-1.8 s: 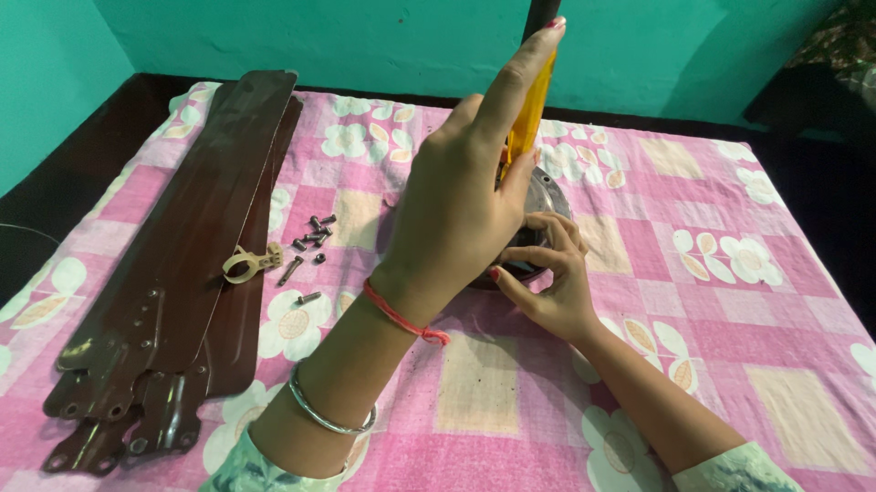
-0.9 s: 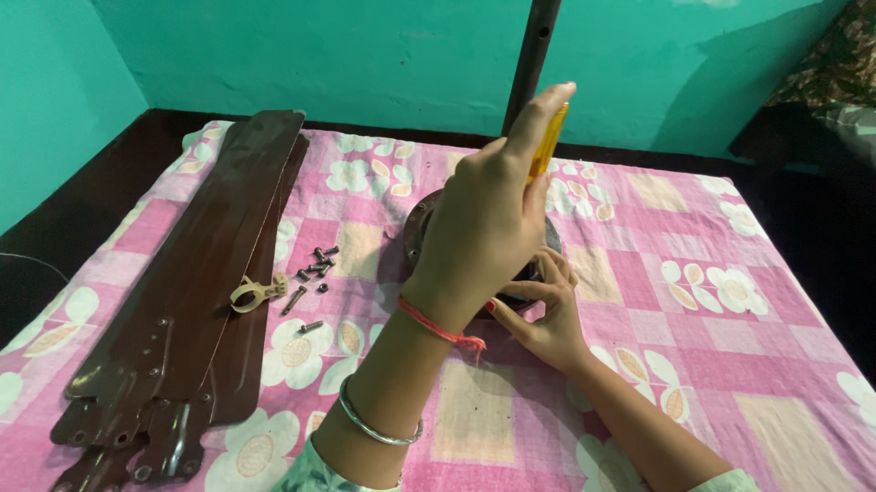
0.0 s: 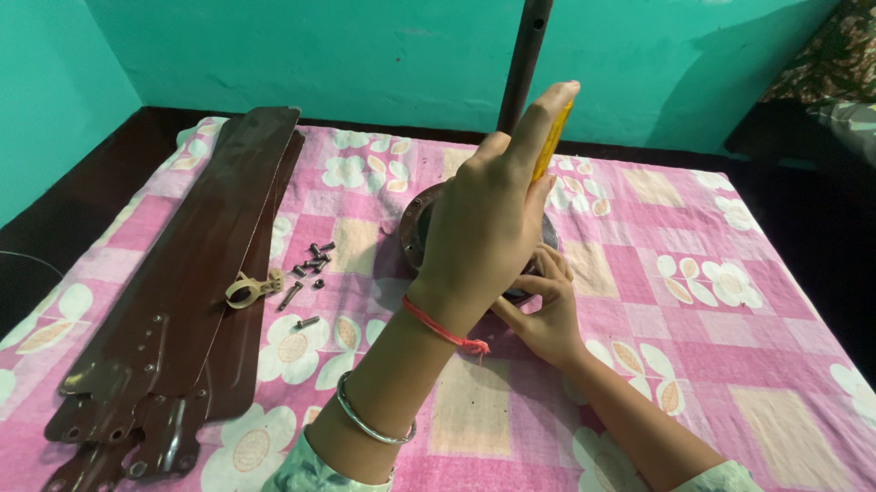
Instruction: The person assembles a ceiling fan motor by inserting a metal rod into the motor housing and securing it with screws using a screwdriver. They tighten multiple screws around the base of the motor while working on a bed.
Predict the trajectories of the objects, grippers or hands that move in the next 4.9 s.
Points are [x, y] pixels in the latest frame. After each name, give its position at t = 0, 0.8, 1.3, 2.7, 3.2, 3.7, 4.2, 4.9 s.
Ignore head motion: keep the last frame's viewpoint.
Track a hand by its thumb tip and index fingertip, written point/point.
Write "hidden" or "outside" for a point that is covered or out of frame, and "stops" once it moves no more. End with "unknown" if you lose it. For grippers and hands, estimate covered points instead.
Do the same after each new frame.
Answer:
left hand: [555, 172]/[565, 81] [548, 162]/[556, 75] [558, 176]/[563, 87] [547, 170]/[544, 91] [539, 160]/[535, 69] [553, 181]/[558, 84] [553, 177]/[570, 78] [546, 174]/[567, 81]

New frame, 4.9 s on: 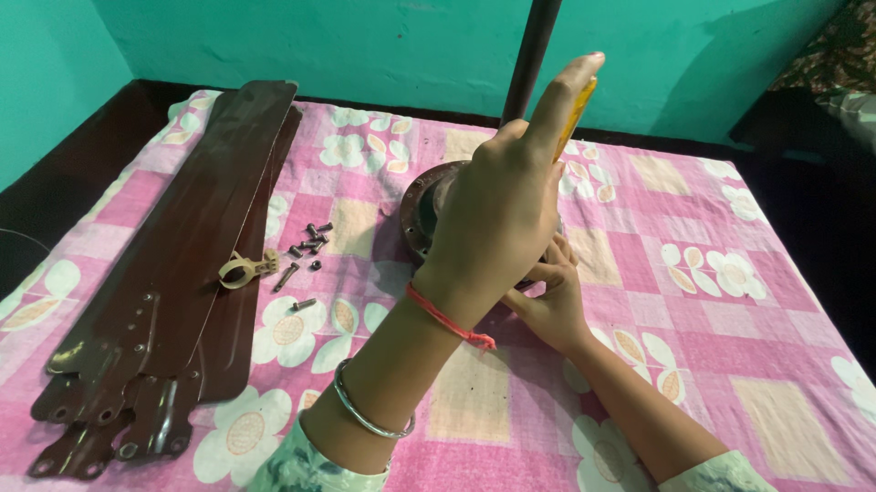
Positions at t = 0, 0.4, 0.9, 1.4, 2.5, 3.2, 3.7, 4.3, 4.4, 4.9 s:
yellow-handled screwdriver: [560, 148] [562, 147] [546, 152] [547, 151] [538, 156] [531, 152] [531, 142] [525, 153] stops
left hand: [557, 155]/[586, 53] [567, 163]/[582, 64] [555, 156]/[576, 54] [553, 161]/[569, 52] [547, 155]/[556, 53] [551, 152]/[556, 56] [551, 130]/[555, 41] [553, 149]/[555, 55] [554, 138]/[555, 46] [556, 150]/[559, 57]

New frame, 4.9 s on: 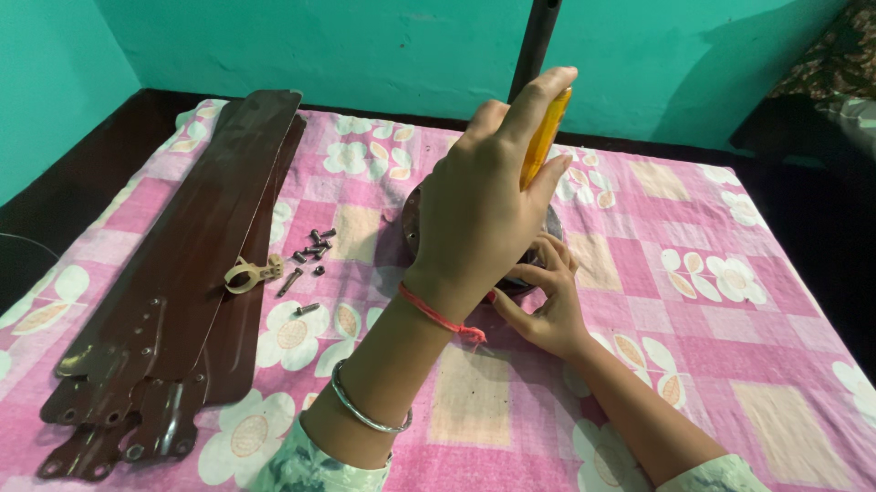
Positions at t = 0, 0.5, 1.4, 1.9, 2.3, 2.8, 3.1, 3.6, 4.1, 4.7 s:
left hand: [557, 158]/[559, 69] [547, 148]/[556, 60] [546, 146]/[550, 59] [544, 143]/[552, 65] [555, 144]/[561, 67] [561, 147]/[564, 63] [557, 154]/[557, 69] [554, 143]/[563, 60] [556, 158]/[554, 72] [550, 142]/[552, 59]

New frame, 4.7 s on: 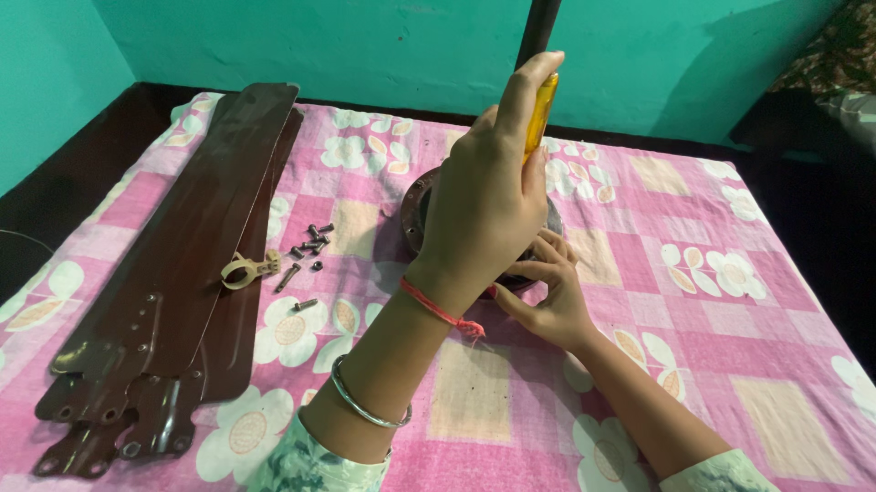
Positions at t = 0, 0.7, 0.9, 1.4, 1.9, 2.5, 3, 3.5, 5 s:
yellow-handled screwdriver: [531, 146] [541, 151] [543, 156] [538, 158] [554, 164] [542, 159] [560, 160] [559, 158] [440, 331]
left hand: [549, 135]/[552, 50] [557, 151]/[563, 54] [562, 161]/[573, 59] [558, 161]/[568, 56] [571, 175]/[586, 68] [557, 162]/[566, 51] [571, 169]/[588, 64] [571, 172]/[584, 59] [438, 293]/[448, 274]
right hand: [497, 293]/[492, 274] [495, 295]/[490, 272] [489, 303]/[492, 268] [490, 304]/[491, 272] [492, 297]/[491, 271] [486, 300]/[488, 271] [489, 300]/[490, 272] [485, 299]/[488, 271] [528, 296]/[528, 272]

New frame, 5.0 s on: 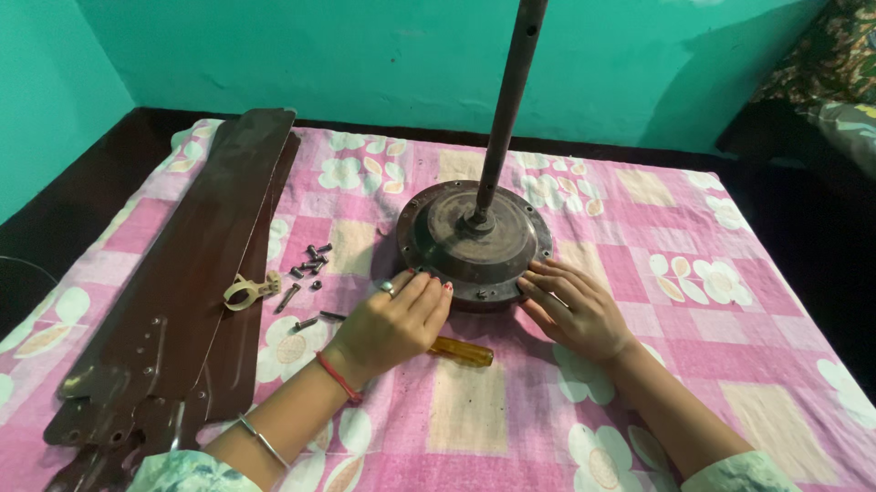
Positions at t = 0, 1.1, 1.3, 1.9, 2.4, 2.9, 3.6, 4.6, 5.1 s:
left hand: [434, 303]/[443, 284] [410, 282]/[426, 264] [420, 295]/[436, 275] [408, 286]/[421, 264] [422, 297]/[440, 281] [436, 307]/[453, 284] [428, 303]/[444, 282] [415, 290]/[428, 270] [339, 241]/[336, 241]
right hand: [521, 303]/[520, 280] [504, 314]/[496, 288] [510, 314]/[502, 291] [509, 311]/[495, 288] [514, 312]/[511, 286] [533, 297]/[528, 276] [522, 302]/[516, 280] [511, 314]/[502, 292] [433, 274]/[431, 259]

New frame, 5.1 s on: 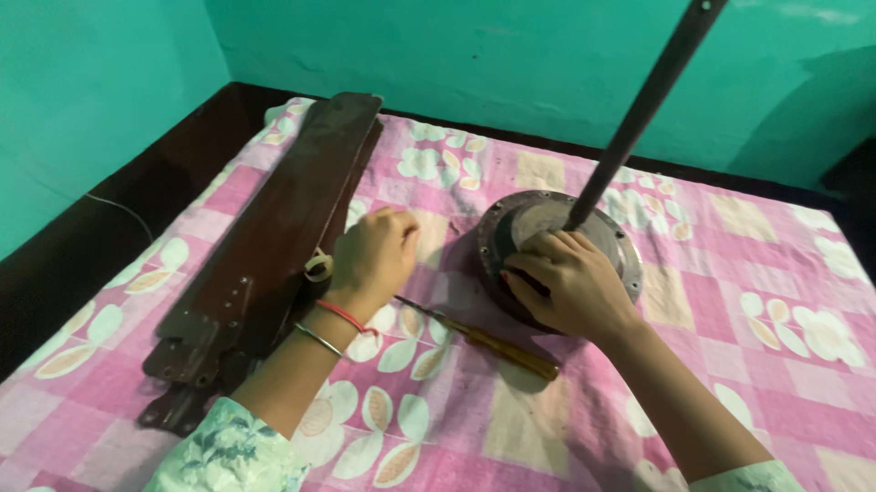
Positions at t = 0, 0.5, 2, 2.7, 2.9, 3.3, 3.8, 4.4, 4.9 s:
yellow-handled screwdriver: [482, 339] [482, 339] [482, 339] [527, 271] [552, 204] [628, 192] [627, 197] [610, 197] [608, 197]
small metal screw: [375, 302] [375, 302] [560, 300] [550, 303] [548, 304] [551, 304] hidden hidden hidden
left hand: [417, 233]/[414, 232] [376, 275]/[373, 268] [541, 306]/[541, 299] [518, 299]/[526, 266] [562, 227]/[577, 184] [651, 201]/[651, 91] [653, 202]/[674, 94] [643, 196]/[645, 89] [643, 195]/[645, 90]
right hand: [510, 280]/[510, 264] [498, 266]/[496, 253] [579, 306]/[566, 281] [566, 316]/[561, 291] [561, 318]/[555, 294] [562, 320]/[561, 296] [561, 316]/[563, 300] [561, 318]/[557, 293] [562, 318]/[558, 290]

